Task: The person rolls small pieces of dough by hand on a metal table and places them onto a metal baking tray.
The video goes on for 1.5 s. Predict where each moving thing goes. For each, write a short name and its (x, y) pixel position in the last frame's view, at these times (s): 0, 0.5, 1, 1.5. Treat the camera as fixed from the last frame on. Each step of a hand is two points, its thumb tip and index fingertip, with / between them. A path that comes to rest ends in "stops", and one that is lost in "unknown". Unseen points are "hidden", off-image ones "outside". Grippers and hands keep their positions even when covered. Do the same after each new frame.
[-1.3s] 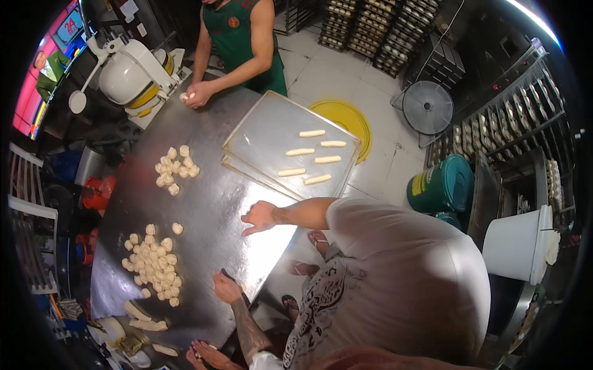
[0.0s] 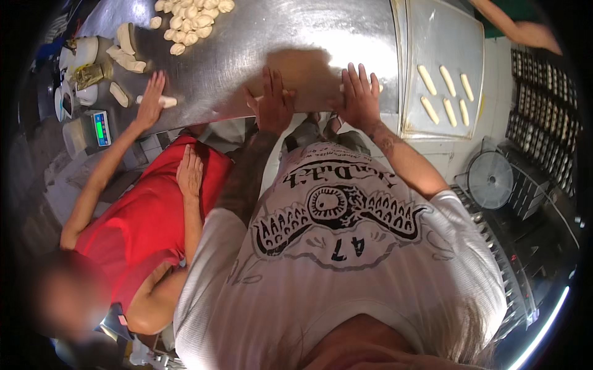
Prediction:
small rolled dough piece: hidden hidden (261, 82) (395, 40)
small rolled dough piece: (361, 89) (365, 79) (369, 68) (452, 51)
left hand: (287, 78)/(270, 60) (282, 57)/(272, 37) (263, 89)/(266, 75) (398, 30)/(380, 18)
right hand: (329, 94)/(344, 63) (321, 66)/(335, 37) (360, 73)/(358, 61) (465, 81)/(464, 72)

